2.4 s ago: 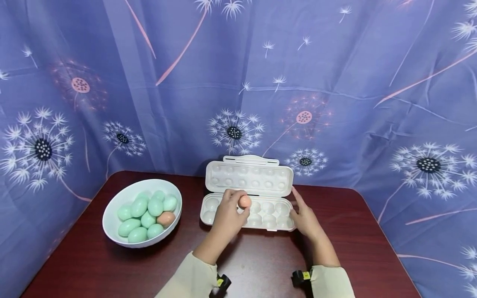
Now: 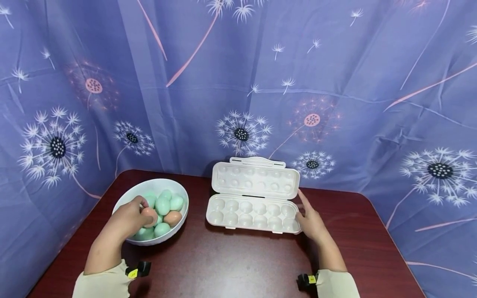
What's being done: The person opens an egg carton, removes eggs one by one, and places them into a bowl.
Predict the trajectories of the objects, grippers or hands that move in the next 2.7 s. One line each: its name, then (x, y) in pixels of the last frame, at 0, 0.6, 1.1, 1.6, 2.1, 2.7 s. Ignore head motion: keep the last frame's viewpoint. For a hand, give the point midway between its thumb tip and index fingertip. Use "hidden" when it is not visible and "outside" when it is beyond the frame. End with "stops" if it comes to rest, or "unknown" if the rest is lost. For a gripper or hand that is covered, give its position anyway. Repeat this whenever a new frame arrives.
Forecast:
white plastic egg carton: (255, 198) (255, 198) (253, 197) (252, 198) (250, 202) (248, 206)
left hand: (152, 212) (152, 214) (153, 213) (151, 214) (152, 212) (147, 202)

